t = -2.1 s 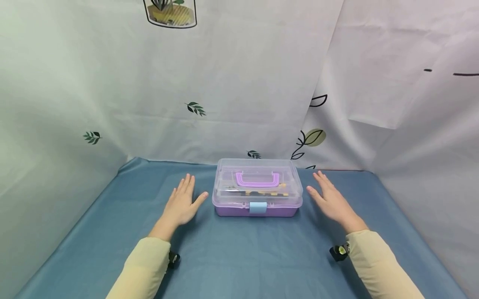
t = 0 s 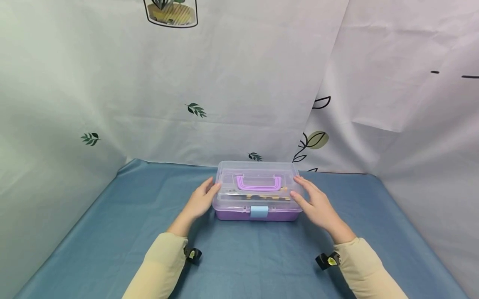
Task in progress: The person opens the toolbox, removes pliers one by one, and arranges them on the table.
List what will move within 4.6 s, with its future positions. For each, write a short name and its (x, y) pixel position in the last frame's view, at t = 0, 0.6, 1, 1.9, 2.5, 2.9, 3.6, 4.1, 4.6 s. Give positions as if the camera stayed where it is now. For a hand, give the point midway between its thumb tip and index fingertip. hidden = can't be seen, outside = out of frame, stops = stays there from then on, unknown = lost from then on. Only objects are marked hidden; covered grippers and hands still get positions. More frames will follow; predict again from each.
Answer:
right hand: (291, 187) (284, 193) (272, 210) (265, 218) (264, 217) stops

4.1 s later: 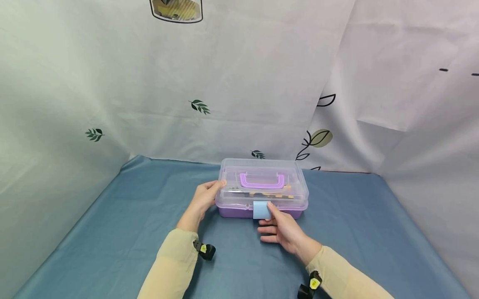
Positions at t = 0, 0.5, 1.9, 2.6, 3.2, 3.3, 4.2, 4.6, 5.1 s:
left hand: (218, 183) (219, 183) (218, 183) (218, 183) (219, 183) (219, 183) (215, 183) (222, 191) (224, 194)
right hand: (263, 214) (263, 216) (263, 226) (262, 230) (260, 229) (260, 228) (294, 193) (299, 190) (295, 194)

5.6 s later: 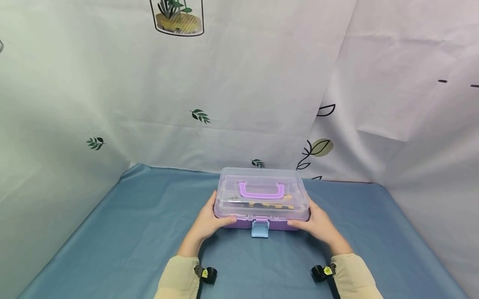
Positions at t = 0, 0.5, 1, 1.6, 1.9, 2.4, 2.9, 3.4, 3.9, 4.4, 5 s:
left hand: (222, 205) (226, 206) (225, 205) (225, 204) (223, 204) (223, 205) (222, 202) (219, 198) (216, 195) (215, 189) (214, 187)
right hand: (291, 207) (292, 208) (291, 212) (291, 214) (291, 214) (292, 215) (294, 211) (298, 206) (299, 200) (303, 192) (305, 191)

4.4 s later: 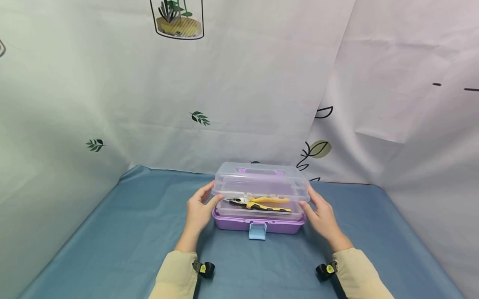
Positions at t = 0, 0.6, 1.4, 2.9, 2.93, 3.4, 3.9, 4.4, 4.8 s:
left hand: (214, 190) (214, 188) (214, 184) (214, 172) (214, 172) (215, 167) stops
right hand: (302, 193) (303, 191) (304, 188) (305, 180) (305, 179) (304, 175) (303, 171) (303, 169) (303, 165)

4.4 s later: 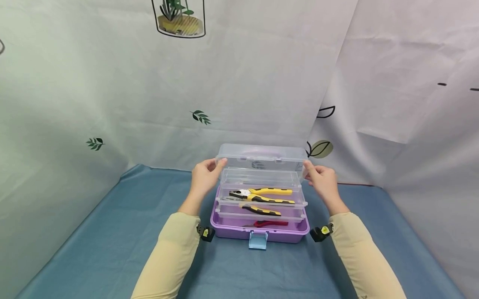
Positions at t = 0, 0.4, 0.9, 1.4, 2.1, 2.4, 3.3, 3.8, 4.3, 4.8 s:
left hand: (217, 160) (217, 164) (215, 172) stops
right hand: (304, 168) (304, 164) (306, 175) (306, 179) (304, 174) (305, 173) (305, 171) stops

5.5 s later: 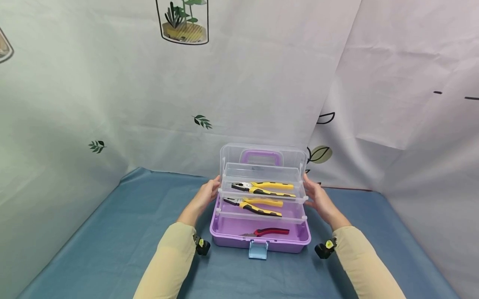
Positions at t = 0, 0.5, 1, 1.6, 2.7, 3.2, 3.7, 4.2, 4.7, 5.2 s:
purple toolbox with clear lid: (262, 199) (262, 201) (262, 200) (262, 202) (262, 209) (262, 209) (261, 217) stops
left hand: (215, 181) (216, 182) (216, 182) (216, 184) (215, 188) (215, 189) (214, 195) (213, 200) (213, 212) (211, 221)
right hand: (303, 176) (304, 178) (304, 179) (305, 180) (300, 190) (299, 191) (300, 197) (299, 198) stops

